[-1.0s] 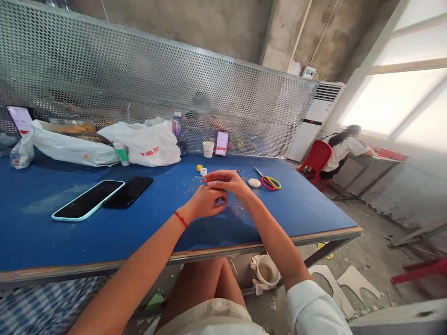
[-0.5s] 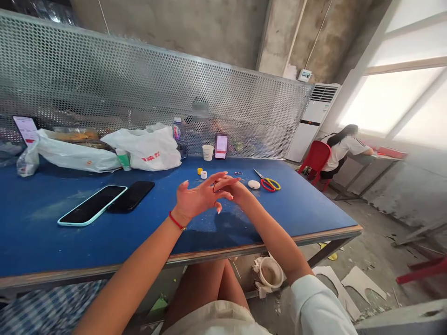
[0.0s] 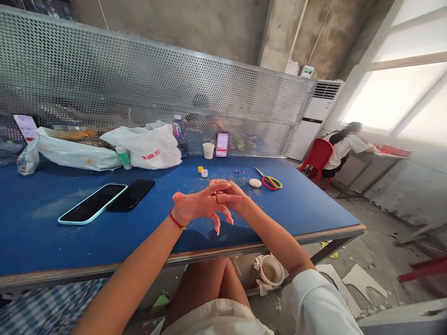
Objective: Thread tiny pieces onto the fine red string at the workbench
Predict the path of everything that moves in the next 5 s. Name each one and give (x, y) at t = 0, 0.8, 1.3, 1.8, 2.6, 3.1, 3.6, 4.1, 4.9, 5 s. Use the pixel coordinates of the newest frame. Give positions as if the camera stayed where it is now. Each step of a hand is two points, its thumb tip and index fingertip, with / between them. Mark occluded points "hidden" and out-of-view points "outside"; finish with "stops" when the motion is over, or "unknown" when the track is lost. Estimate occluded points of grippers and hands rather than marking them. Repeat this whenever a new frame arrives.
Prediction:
fine red string: (217, 197) (217, 194) (214, 186) (217, 190) (215, 185) (218, 187) (225, 173) (221, 176) (222, 181) (220, 181)
left hand: (175, 196)/(229, 189) (180, 197)/(228, 176) (170, 183)/(219, 162) (181, 181)/(228, 173) (197, 177)/(225, 166) (198, 184)/(223, 166) (219, 178)/(222, 172) (221, 178)/(221, 181) (225, 182)/(224, 186) (225, 182)/(224, 185)

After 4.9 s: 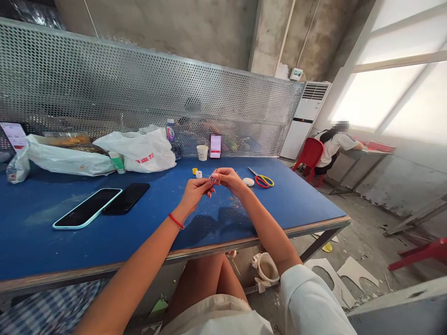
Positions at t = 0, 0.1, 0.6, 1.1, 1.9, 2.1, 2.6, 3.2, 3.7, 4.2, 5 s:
fine red string: (214, 180) (213, 180) (211, 177) (211, 174) (214, 176) (216, 175) (216, 175) (212, 180) (211, 177) (206, 180) (201, 187)
left hand: (217, 181)/(217, 185) (217, 180)/(216, 183) (216, 180)/(214, 181) (210, 177)/(206, 176) (196, 166)/(210, 178) (195, 166)/(212, 173) (187, 166)/(204, 161) (182, 167)/(202, 161) (181, 167)/(195, 160) (178, 166)/(192, 157) (158, 170)/(183, 193)
right hand: (213, 175)/(214, 179) (212, 174)/(214, 179) (210, 172)/(213, 177) (212, 168)/(213, 174) (216, 169)/(215, 176) (219, 164)/(218, 171) (216, 165)/(216, 169) (210, 171)/(211, 174) (214, 166)/(213, 172) (205, 176)/(211, 181) (200, 180)/(204, 186)

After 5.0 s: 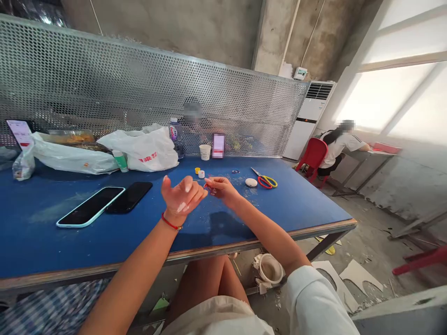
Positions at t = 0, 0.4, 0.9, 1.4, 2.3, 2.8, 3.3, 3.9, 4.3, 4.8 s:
fine red string: (206, 187) (209, 213) (203, 215) (207, 189) (205, 178) (205, 184) (206, 188) (206, 188) (207, 191) (203, 182)
left hand: (164, 169)/(188, 194) (217, 295)/(219, 283) (232, 240)/(217, 247) (219, 214)/(223, 209) (203, 177)/(200, 182) (204, 185)/(201, 188) (207, 188)/(205, 190) (203, 189)/(206, 193) (199, 196)/(206, 197) (200, 176)/(201, 182)
right hand: (206, 181)/(209, 187) (209, 212)/(211, 212) (217, 204)/(203, 205) (203, 187)/(207, 190) (208, 177)/(214, 159) (207, 185)/(207, 184) (209, 187)/(207, 190) (211, 187)/(208, 192) (208, 195)/(208, 196) (210, 181)/(207, 185)

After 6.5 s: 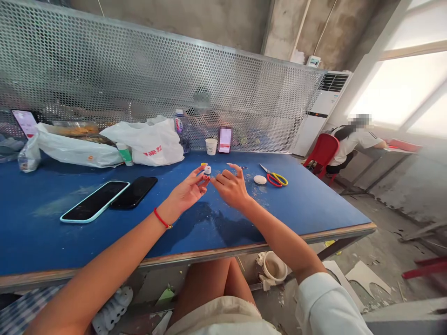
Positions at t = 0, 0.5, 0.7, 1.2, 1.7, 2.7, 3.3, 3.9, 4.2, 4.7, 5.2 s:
left hand: (205, 174)/(205, 166) (207, 173)/(210, 177) (208, 175)/(211, 177) (208, 177)/(211, 179) (210, 180)/(212, 180) (211, 176)/(209, 185) (213, 181)/(207, 192) (212, 177)/(209, 190) (209, 175)/(206, 187) (214, 185)/(212, 188) (213, 183)/(213, 184)
right hand: (216, 178)/(213, 182) (217, 178)/(213, 181) (218, 178)/(214, 182) (218, 180)/(214, 185) (217, 182)/(213, 187) (214, 180)/(212, 183) (210, 186)/(209, 189) (212, 183)/(213, 187) (211, 179)/(214, 184) stops

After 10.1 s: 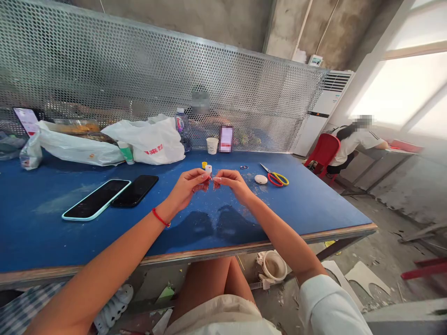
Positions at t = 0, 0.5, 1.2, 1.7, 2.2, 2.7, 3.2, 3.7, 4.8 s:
left hand: (211, 175)/(208, 179) (215, 181)/(213, 186) (213, 177)/(210, 182) (210, 174)/(211, 178) (211, 174)/(215, 181) (214, 179)/(211, 183) (211, 184)/(214, 180) (214, 185)/(214, 177) (213, 191)/(210, 195)
right hand: (214, 178)/(216, 184) (212, 183)/(215, 187) (216, 175)/(218, 179) (214, 178)/(216, 182) (215, 178)/(215, 182) (219, 175)/(217, 178) (223, 172)/(220, 176) (222, 177)/(223, 181) (221, 184)/(218, 186)

